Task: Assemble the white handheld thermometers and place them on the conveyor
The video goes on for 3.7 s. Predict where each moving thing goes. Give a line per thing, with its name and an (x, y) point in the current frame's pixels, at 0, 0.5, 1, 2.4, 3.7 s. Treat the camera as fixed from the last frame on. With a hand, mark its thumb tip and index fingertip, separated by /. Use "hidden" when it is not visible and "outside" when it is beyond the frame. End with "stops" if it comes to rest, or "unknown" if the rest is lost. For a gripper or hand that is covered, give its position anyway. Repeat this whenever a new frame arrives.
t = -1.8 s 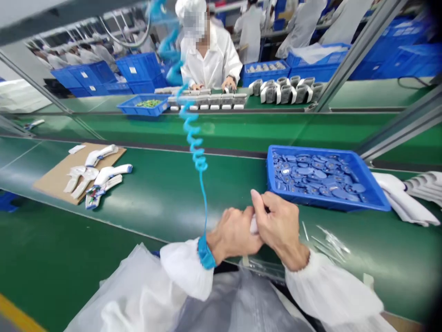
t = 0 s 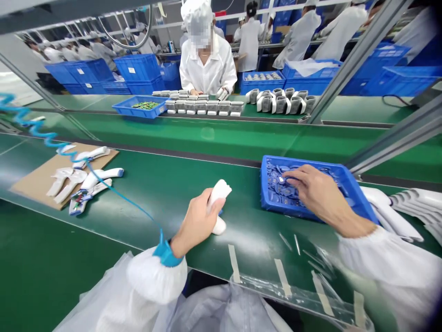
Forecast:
white handheld thermometer: (218, 205) (253, 237) (244, 242) (236, 236) (206, 135)
small blue battery cap: (282, 177) (268, 199) (263, 212) hidden hidden
left hand: (223, 201)/(222, 202) (265, 214)/(261, 220) (259, 219)/(256, 226) (228, 204)/(218, 224) (195, 125)/(191, 133)
right hand: (288, 180)/(280, 178) (272, 197)/(273, 193) (276, 223)/(267, 211) (236, 237)/(232, 235) (303, 245)/(301, 243)

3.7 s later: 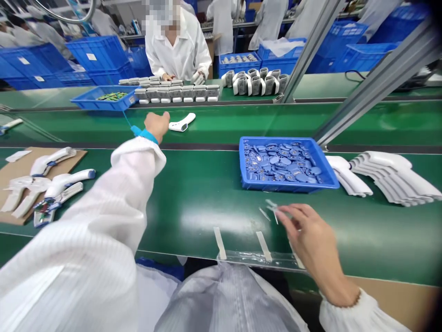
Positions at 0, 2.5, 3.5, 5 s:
open thermometer body with wiring: (55, 205) (221, 244) (251, 219) (79, 192)
thermometer body with blue display: (52, 160) (52, 160) (52, 160) (32, 165)
white thermometer shell half: (51, 159) (51, 159) (51, 159) (31, 162)
left hand: (168, 113)/(165, 121) (213, 252)/(210, 240) (253, 226)/(251, 217) (50, 168)/(41, 168)
right hand: (279, 215)/(279, 214) (277, 286)/(268, 287) (278, 213)/(265, 206) unknown

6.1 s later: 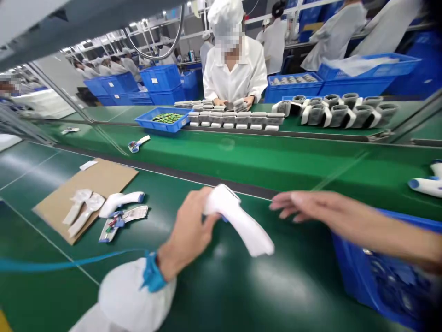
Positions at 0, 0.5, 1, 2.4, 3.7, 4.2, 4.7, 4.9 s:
thermometer body with blue display: (236, 219) outside hidden hidden hidden hidden hidden hidden
white thermometer shell half: (236, 216) outside outside (241, 243) stops
left hand: (209, 209)/(209, 191) outside/(301, 312) outside outside outside outside outside outside
right hand: (297, 193)/(278, 200) outside outside outside outside outside outside outside

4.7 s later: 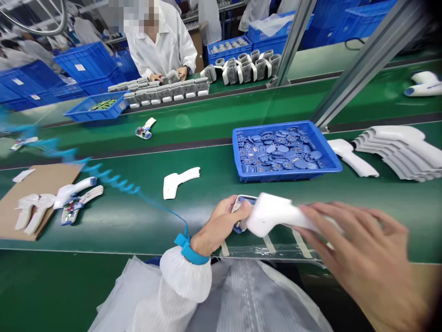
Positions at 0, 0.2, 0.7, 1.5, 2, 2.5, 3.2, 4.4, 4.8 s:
thermometer body with blue display: (247, 212) (253, 211) (269, 224) (253, 224) (251, 221) (243, 217) (235, 210) (206, 199) (216, 203)
white thermometer shell half: (280, 214) (258, 220) (267, 232) (249, 230) (245, 228) (241, 222) (233, 214) (207, 196) (215, 201)
open thermometer body with wiring: (145, 129) (145, 129) (145, 129) (145, 129) (145, 129) (145, 129) (145, 129) (209, 119) (204, 136)
left hand: (255, 202)/(256, 207) (262, 218)/(254, 207) (258, 231)/(251, 206) (261, 236)/(254, 224) (255, 236)/(248, 220) (257, 228)/(251, 221) (243, 222)/(239, 209) (174, 188)/(175, 184) (224, 217)/(229, 205)
right hand: (298, 226)/(289, 214) (268, 224)/(267, 203) (268, 231)/(257, 224) (248, 224)/(243, 217) (250, 231)/(246, 215) (240, 191)/(250, 219) (235, 181)/(236, 201) (205, 131)/(216, 125) (217, 175)/(218, 175)

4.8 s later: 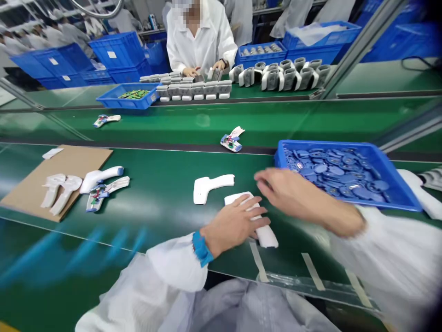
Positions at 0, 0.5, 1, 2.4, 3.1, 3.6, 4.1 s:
thermometer body with blue display: (254, 219) (292, 233) (270, 233) (304, 256) (303, 247) (304, 249) (320, 262)
white thermometer shell half: (254, 217) (282, 222) (186, 177) (176, 182) stops
left hand: (262, 237)/(269, 224) (281, 229)/(284, 214) (197, 183)/(193, 173) (264, 240)/(269, 250) (299, 266)/(274, 217) (290, 245)/(278, 227) (323, 272)/(319, 249)
right hand: (260, 189)/(258, 188) (280, 235)/(280, 218) (274, 243)/(275, 251) (318, 288)/(312, 268) (313, 264)/(309, 282) (303, 272)/(305, 291) unknown

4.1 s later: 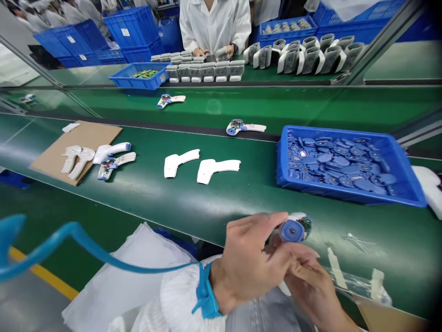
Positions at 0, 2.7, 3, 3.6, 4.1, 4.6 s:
thermometer body with blue display: (294, 231) hidden hidden (227, 207) (175, 199) (226, 202)
white thermometer shell half: (216, 168) (216, 168) (216, 168) (216, 168) (218, 183) (225, 208)
open thermometer body with wiring: (171, 100) hidden (185, 128) (176, 159) stops

